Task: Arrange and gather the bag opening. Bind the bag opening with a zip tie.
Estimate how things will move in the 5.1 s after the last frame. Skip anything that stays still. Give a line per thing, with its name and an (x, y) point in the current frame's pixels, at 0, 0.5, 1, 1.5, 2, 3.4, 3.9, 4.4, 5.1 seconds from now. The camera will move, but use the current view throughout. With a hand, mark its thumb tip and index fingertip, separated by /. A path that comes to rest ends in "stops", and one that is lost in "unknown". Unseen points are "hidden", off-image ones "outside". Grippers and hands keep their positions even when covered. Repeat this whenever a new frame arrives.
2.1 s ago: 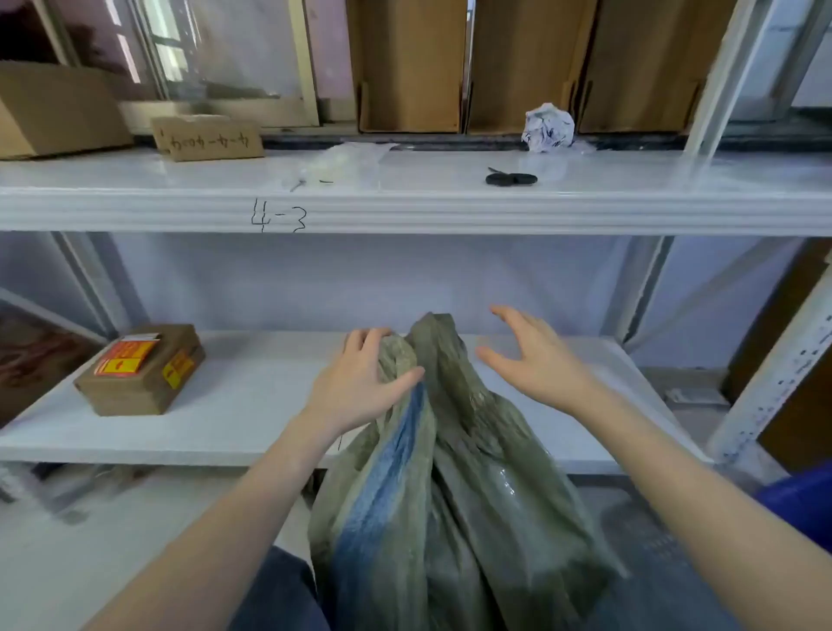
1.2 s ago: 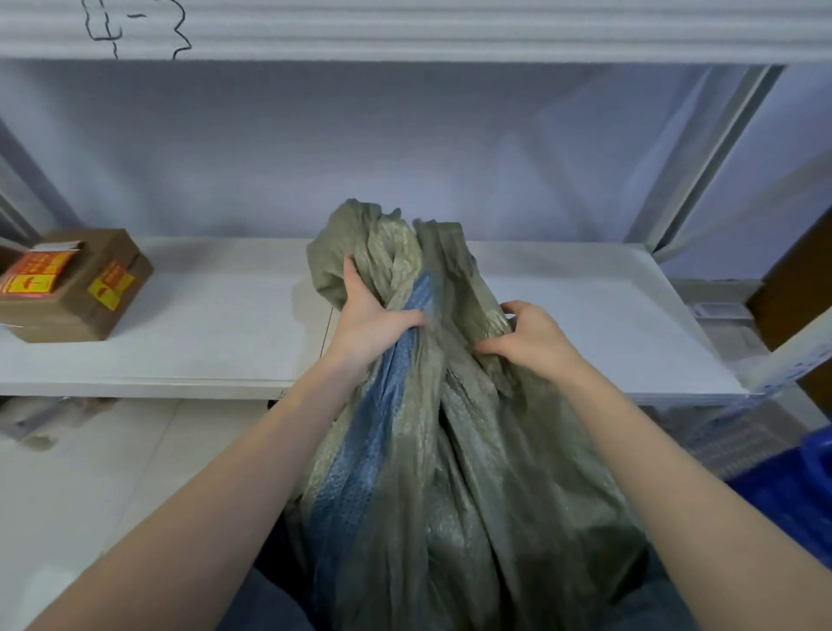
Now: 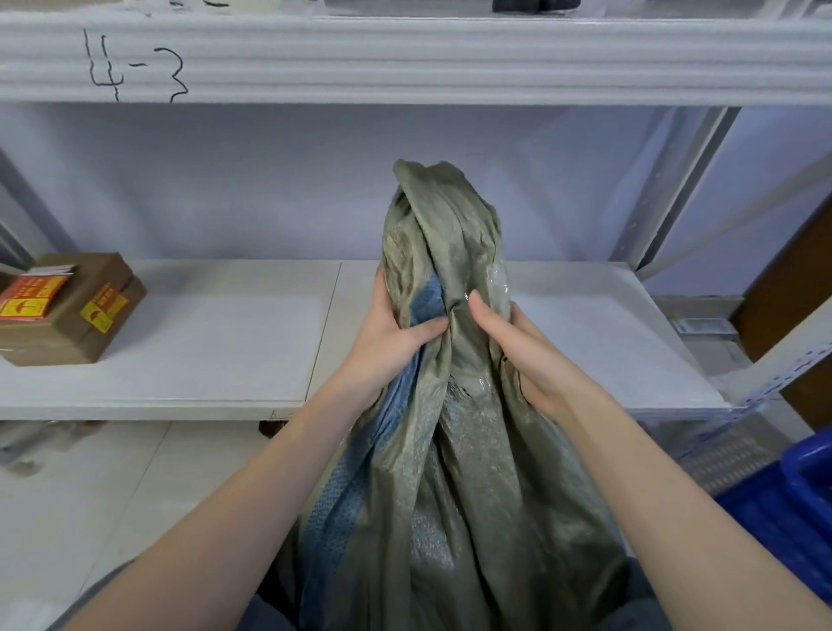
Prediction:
green woven sack with blue stripe: (449, 429) (449, 448) (447, 434) (436, 426) (422, 419) (422, 419) (422, 419) (439, 448) (448, 433)
white zip tie: hidden hidden hidden hidden hidden outside (466, 214) (482, 304) (521, 282)
left hand: (451, 320)/(413, 260) (493, 368)/(459, 257) (466, 293)/(399, 232) (446, 281)/(375, 220) (355, 136)/(317, 72) unknown
right hand: (463, 296)/(466, 298) (424, 333)/(426, 302) (444, 321)/(435, 305) (414, 311)/(467, 249) (385, 208)/(449, 82) outside (496, 250)/(494, 284) (502, 328)/(501, 359) (473, 302)/(505, 318)

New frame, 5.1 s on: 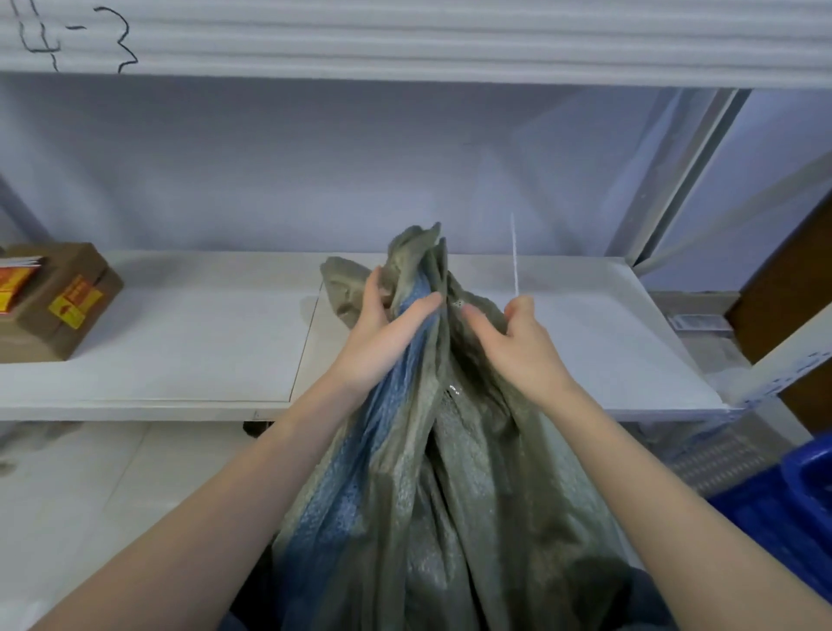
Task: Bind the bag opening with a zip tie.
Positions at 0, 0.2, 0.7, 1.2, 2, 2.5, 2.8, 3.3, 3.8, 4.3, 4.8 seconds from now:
green woven sack with blue stripe: (435, 442) (438, 446) (442, 436) (441, 434) (438, 427) (435, 423) (432, 424) (440, 424) (432, 426) stops
white zip tie: (516, 280) (521, 262) (527, 252) (507, 250) (530, 289) (491, 317) (491, 327) (475, 326) (477, 335) (469, 319) (434, 317)
left hand: (436, 288)/(380, 263) (432, 288)/(458, 291) (453, 310)/(407, 323) (488, 333)/(488, 311) (459, 345)/(457, 334) (467, 314)/(472, 318) (475, 304)/(469, 278) (475, 302)/(474, 289) (468, 304)/(463, 300) (462, 310)/(444, 306) (452, 327)/(446, 321)
right hand: (464, 301)/(499, 318) (454, 291)/(492, 312) (468, 328)/(492, 301) (468, 327)/(491, 300) (466, 327)/(512, 315) (519, 326)/(497, 328) (524, 342)/(506, 344) (481, 322)/(488, 340) (475, 333)/(485, 346) (455, 326)/(463, 338) (440, 329)/(441, 324)

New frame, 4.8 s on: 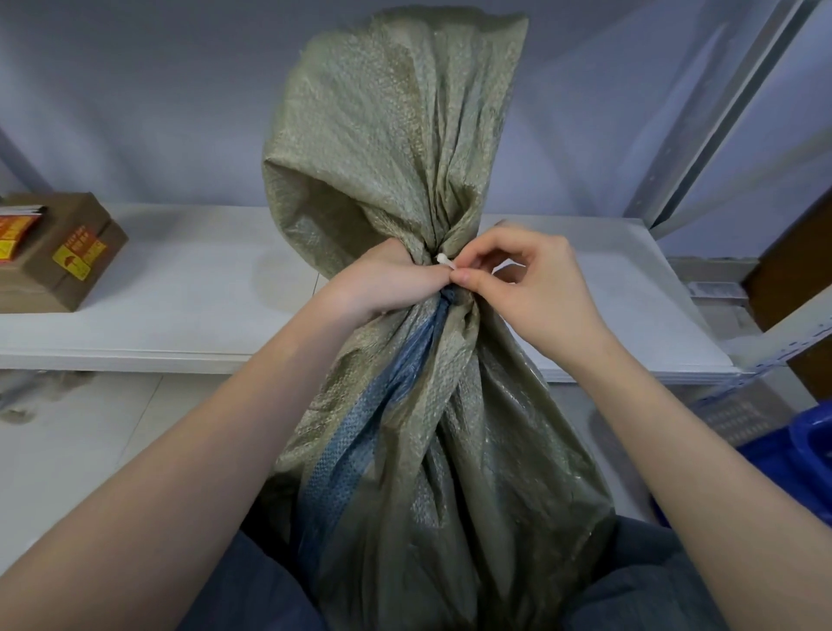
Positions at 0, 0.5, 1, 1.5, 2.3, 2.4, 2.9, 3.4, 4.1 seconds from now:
green woven sack with blue stripe: (442, 377) (441, 381) (437, 384) (442, 385) (447, 384) (447, 384) (446, 383) (446, 384) (440, 396)
white zip tie: (446, 261) (447, 277) (457, 279) (464, 277) (471, 275) (470, 274) (473, 278) (474, 276) (495, 269)
left hand: (464, 275)/(457, 271) (448, 277)/(408, 246) (410, 309)/(403, 252) (423, 277)/(427, 247) (465, 284)/(463, 284) (463, 284)/(461, 284) (469, 285)/(467, 285) (469, 280)/(464, 285) (430, 253)/(383, 275)
right hand: (451, 275)/(453, 269) (448, 285)/(454, 287) (455, 288)/(463, 292) (464, 281)/(459, 280) (473, 281)/(478, 282) (473, 281)/(475, 282) (472, 284)/(472, 282) (474, 282)/(471, 280) (482, 276)/(493, 277)

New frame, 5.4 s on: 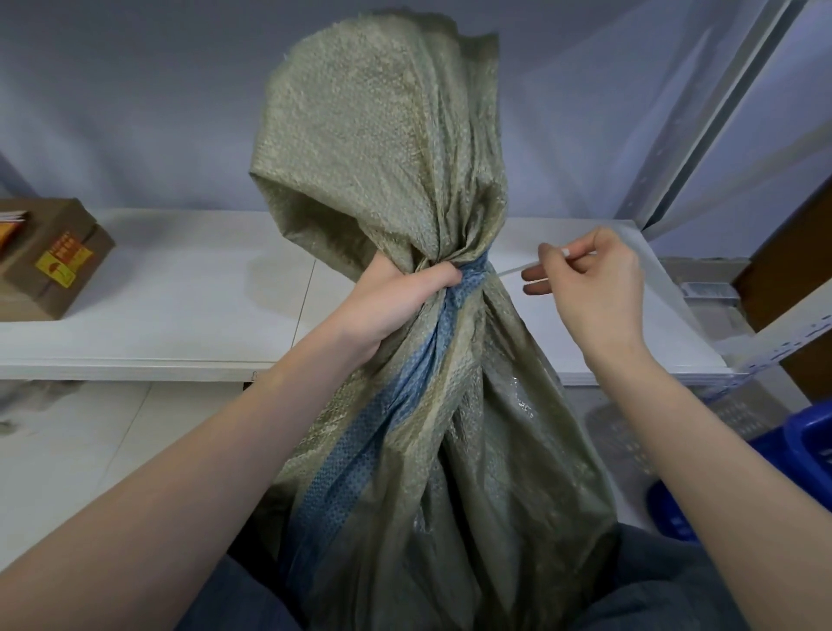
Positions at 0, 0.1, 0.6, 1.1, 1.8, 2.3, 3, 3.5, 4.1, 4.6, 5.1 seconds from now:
white zip tie: (523, 268) (522, 291) (514, 255) (464, 284) (453, 278) (448, 276) (464, 250) (473, 256) (486, 262) stops
left hand: (461, 275)/(456, 250) (465, 277)/(464, 256) (467, 264)/(464, 242) (444, 242)/(399, 258) (403, 275)/(397, 285) (422, 282)/(421, 302) (453, 249)/(448, 203) (465, 267)/(461, 263) (463, 259)/(479, 248) (462, 263)/(482, 245) (455, 259)/(480, 246)
right hand: (547, 242)/(564, 255) (521, 256)/(536, 272) (486, 246)/(509, 259) (432, 295)/(459, 291) (447, 286)/(449, 280) (446, 279)/(445, 279) (480, 260)/(485, 260) (486, 273)/(489, 257) (497, 274)/(495, 266) stops

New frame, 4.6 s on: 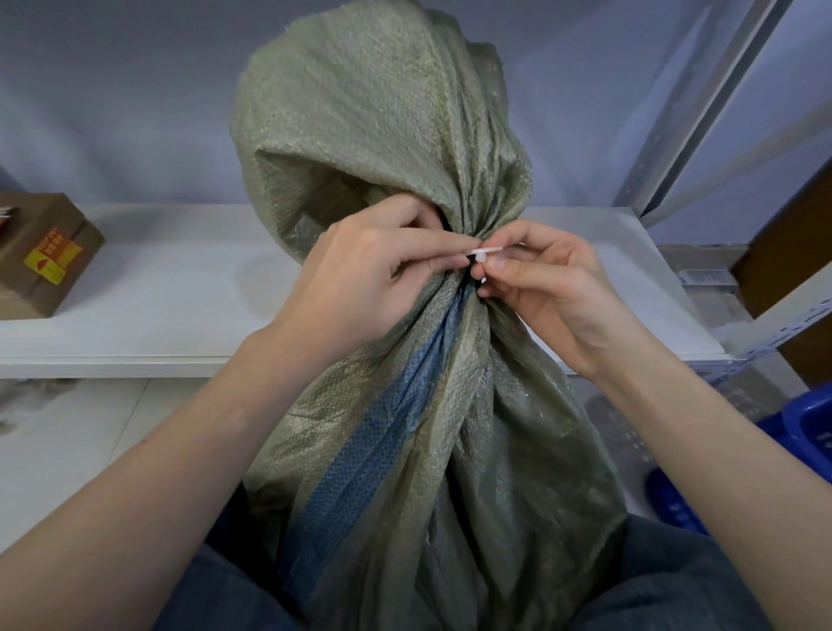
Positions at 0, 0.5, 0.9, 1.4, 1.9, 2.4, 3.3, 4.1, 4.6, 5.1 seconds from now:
green woven sack with blue stripe: (442, 371) (440, 372) (442, 374) (443, 371) (439, 374) (447, 374) (439, 389) stops
white zip tie: (482, 252) (479, 250) (483, 253) (490, 242) (481, 255) (487, 257) (467, 261) (489, 265) (462, 260) (468, 267)
left hand: (455, 250)/(476, 232) (448, 246)/(474, 232) (442, 246)/(477, 230) (463, 240)/(482, 218) (459, 247)/(471, 238) (475, 251)/(478, 231) (457, 273)/(460, 268) (444, 275)/(446, 271) (444, 274)/(449, 269) (448, 270)/(437, 270)
right hand: (484, 269)/(487, 253) (488, 264)/(492, 250) (488, 266)/(491, 253) (493, 255)/(493, 247) (479, 268)/(483, 258) (476, 273)/(493, 256) (464, 261)/(469, 309) (455, 258)/(485, 300) (454, 258)/(478, 303) (484, 247)/(508, 306)

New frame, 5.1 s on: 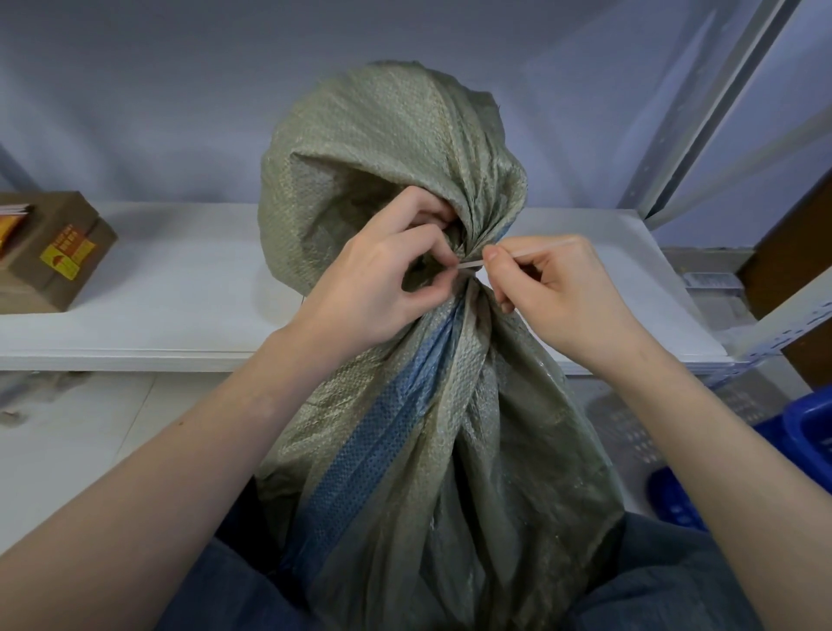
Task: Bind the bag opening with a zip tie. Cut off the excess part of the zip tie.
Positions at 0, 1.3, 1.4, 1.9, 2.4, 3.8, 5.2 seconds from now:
green woven sack with blue stripe: (439, 384) (440, 392) (428, 415) stops
white zip tie: (469, 265) (482, 242) (475, 244) (475, 244) (475, 244) (475, 244) (425, 255)
black-handled scissors: hidden hidden hidden outside outside (576, 189) (516, 323)
left hand: (450, 268)/(440, 268) (467, 255)/(469, 229) (465, 241)/(464, 192) outside outside (482, 146)/(478, 168) (423, 225)/(425, 220)
right hand: (485, 246)/(507, 303) (465, 250)/(485, 233) (483, 231)/(507, 179) outside outside (677, 153)/(655, 169) (485, 358)/(530, 344)

